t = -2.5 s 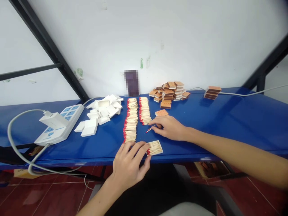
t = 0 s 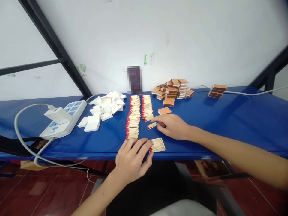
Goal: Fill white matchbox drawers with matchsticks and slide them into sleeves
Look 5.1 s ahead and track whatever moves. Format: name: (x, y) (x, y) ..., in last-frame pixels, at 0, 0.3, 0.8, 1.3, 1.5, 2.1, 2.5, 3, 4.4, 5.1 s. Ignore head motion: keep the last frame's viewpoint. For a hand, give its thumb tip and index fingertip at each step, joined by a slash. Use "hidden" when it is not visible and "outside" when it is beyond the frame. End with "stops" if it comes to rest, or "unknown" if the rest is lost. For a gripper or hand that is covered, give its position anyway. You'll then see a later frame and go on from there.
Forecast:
left hand: (150, 151)/(153, 143) (150, 151)/(152, 144) (150, 151)/(152, 143) (150, 152)/(152, 144) (150, 152)/(152, 144) (149, 152)/(152, 144) (149, 152)/(152, 144) (141, 146)/(146, 140) (141, 147)/(143, 145) (142, 147)/(143, 145)
right hand: (159, 125)/(152, 122) (159, 122)/(154, 121) (159, 123)/(153, 122) (154, 126)/(150, 121) (154, 125)/(150, 120) (154, 125)/(149, 121) (156, 125)/(150, 122) (155, 127)/(152, 127) (156, 127)/(156, 128) (155, 128)/(157, 129)

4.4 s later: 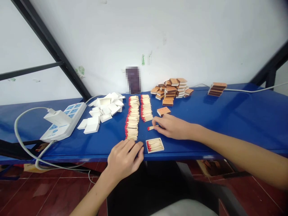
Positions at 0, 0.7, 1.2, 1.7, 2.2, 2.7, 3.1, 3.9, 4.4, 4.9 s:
small bunch of red-tipped matchsticks: (152, 128) (151, 129) (152, 129) (152, 139) (151, 141) (153, 142) stops
left hand: (140, 148)/(142, 146) (141, 148)/(142, 146) (140, 149)/(142, 147) (141, 149)/(142, 146) (141, 149)/(143, 146) (143, 152)/(148, 143) (146, 152)/(152, 141) (147, 154)/(152, 145) (147, 154)/(151, 146) (146, 154)/(149, 145)
right hand: (155, 128)/(155, 128) (154, 129)/(156, 130) (155, 128)/(156, 129) (155, 137)/(158, 140) (157, 146)/(159, 146) (155, 133)/(146, 133) (154, 138)/(142, 136) (154, 139)/(150, 137) (157, 141)/(154, 141) (156, 141)/(156, 142)

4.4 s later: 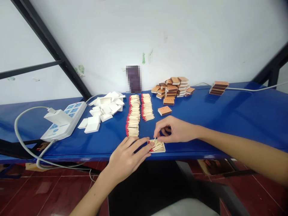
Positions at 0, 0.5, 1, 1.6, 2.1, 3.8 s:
right hand: (159, 140)/(156, 140) (157, 141)/(157, 142) (156, 142)/(156, 144) (159, 144)/(158, 143) (157, 143)/(160, 145) (161, 137)/(153, 137)

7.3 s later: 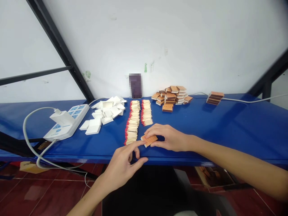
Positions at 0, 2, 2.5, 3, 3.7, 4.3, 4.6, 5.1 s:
orange matchbox sleeve: (150, 140) (218, 92) stops
empty white matchbox drawer: (93, 130) hidden (103, 140) (110, 147) (151, 143) (149, 141) stops
orange matchbox sleeve: (167, 108) (168, 107) (171, 112) stops
right hand: (152, 147)/(145, 139) (175, 113)/(169, 110) (174, 113)/(173, 115) (154, 123)/(153, 126) (152, 140)/(157, 143) (154, 127)/(147, 124) (154, 129)/(147, 125) (152, 128)/(146, 117)

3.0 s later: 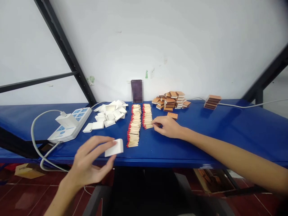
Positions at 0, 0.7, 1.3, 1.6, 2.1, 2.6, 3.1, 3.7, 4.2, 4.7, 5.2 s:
empty white matchbox drawer: (114, 148) (153, 145) (151, 143) (151, 143) (151, 143) (151, 143) (151, 148) (151, 149) stops
small bunch of red-tipped matchsticks: hidden hidden hidden (150, 130) (151, 131) (150, 131) (151, 132) (150, 134) (150, 134) (151, 135) (150, 137)
left hand: (109, 152)/(113, 144) (139, 154)/(139, 158) (137, 150)/(139, 144) (143, 157)/(143, 152) (144, 149)/(147, 145) (146, 152)/(148, 146) (146, 154)/(148, 152) (146, 155)/(148, 148) stops
right hand: (155, 126)/(154, 128) (154, 142)/(159, 145) (156, 130)/(149, 127) (155, 132)/(149, 128) (153, 131)/(147, 120) (151, 131)/(148, 124) (152, 133)/(148, 127) (160, 130)/(157, 129) (156, 130)/(157, 131) (155, 135)/(156, 138) (154, 136)/(156, 138)

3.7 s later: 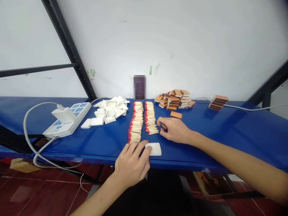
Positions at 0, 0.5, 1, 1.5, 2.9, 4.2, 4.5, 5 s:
right hand: (163, 130)/(160, 128) (159, 130)/(160, 130) (158, 135)/(159, 137) (157, 135)/(158, 137) (157, 134)/(155, 137) (158, 137)/(152, 137) (157, 135)/(155, 137) (155, 135)/(153, 136)

